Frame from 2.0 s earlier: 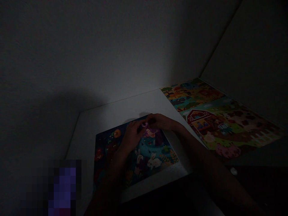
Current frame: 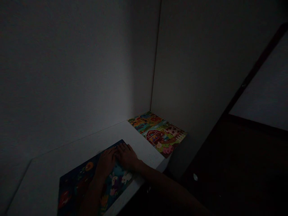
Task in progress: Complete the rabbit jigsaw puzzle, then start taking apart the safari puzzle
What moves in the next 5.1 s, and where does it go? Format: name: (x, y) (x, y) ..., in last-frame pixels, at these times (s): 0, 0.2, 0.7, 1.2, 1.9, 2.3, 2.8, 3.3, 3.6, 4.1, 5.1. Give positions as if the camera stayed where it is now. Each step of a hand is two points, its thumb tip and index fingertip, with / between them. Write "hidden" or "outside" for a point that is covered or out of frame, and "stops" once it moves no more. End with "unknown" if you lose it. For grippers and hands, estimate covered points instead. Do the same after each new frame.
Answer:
dark blue rabbit puzzle: (97, 179) (97, 179) (97, 179) (97, 179) (97, 179) (120, 175) (124, 172) (126, 171) (128, 170) (128, 170) (133, 167)
left hand: (114, 154)/(118, 150) (113, 155)/(118, 150) (110, 155)/(116, 153) (114, 159)/(116, 156) (97, 183)/(93, 173) (108, 176)/(103, 167) (118, 172)/(113, 163) (121, 171)/(115, 161) stops
right hand: (116, 154)/(117, 147) (115, 156)/(116, 147) (114, 157)/(115, 148) (121, 161)/(117, 155) (119, 158)/(119, 149) (126, 155)/(126, 145) (134, 152)/(133, 144) (136, 151)/(136, 143) (131, 159)/(130, 148) (135, 156)/(134, 146) (133, 128)/(140, 124)

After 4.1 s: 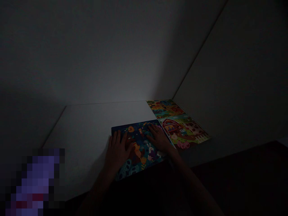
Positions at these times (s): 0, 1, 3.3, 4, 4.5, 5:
dark blue rabbit puzzle: (139, 146) (143, 145) (143, 145) (156, 143) (180, 132) (183, 131)
yellow safari puzzle: (165, 109) (159, 110) (129, 113) stops
farm puzzle with red barn: (184, 131) (184, 131) (167, 108) stops
left hand: (132, 144)/(125, 134) (132, 144)/(127, 135) (127, 144)/(123, 136) stops
right hand: (147, 136)/(147, 127) (150, 110)/(158, 109) (157, 113)/(161, 108) (147, 141)/(148, 128) (174, 129)/(173, 122) (178, 128)/(176, 121)

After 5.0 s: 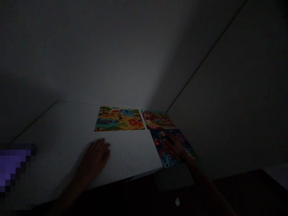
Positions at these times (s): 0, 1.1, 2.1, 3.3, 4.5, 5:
yellow safari puzzle: (120, 118) (116, 123) (111, 134) (113, 139) stops
left hand: (107, 150)/(109, 146) (107, 143)/(109, 135) (95, 118)/(95, 117) (96, 119)/(98, 118) (95, 119)/(97, 117) (90, 118)/(97, 116)
right hand: (166, 142)/(166, 135) (168, 142)/(167, 136) (123, 119)/(126, 115) (128, 118)/(130, 118) (125, 117)/(123, 116) unknown

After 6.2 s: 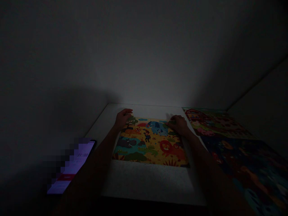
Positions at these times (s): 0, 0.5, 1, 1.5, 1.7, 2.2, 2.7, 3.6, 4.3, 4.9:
treetop corner puzzle piece: (132, 121) (128, 114) (126, 115) (126, 115) (126, 115) (126, 115) (126, 115) (126, 115) (126, 115) hidden
green foliage corner puzzle piece: (171, 124) (171, 123) (171, 122) (168, 119) (163, 117) (157, 118) stops
blue cloud puzzle piece: (143, 121) (143, 121) (144, 121) (142, 121) (140, 118) (136, 116) (131, 115) (131, 115) (131, 115) hidden
cream and orange puzzle piece: hidden hidden hidden hidden hidden hidden hidden (145, 126) (146, 124) (133, 117)
left hand: (132, 115)/(132, 112) (130, 114)/(130, 111) (141, 123)/(142, 119) (143, 120)/(143, 117) (142, 118)/(142, 116) (139, 117)/(140, 113) (150, 129)/(148, 121) (149, 133)/(147, 125) (148, 125)/(149, 121) (133, 117)/(134, 115)
right hand: (166, 123)/(171, 120) (171, 119)/(172, 118) (172, 119)/(171, 117) (173, 120)/(173, 115) (168, 119)/(171, 112) (162, 126)/(163, 116) (159, 129)/(163, 119) (158, 131)/(159, 121) (161, 127)/(160, 124) (165, 120)/(168, 121)

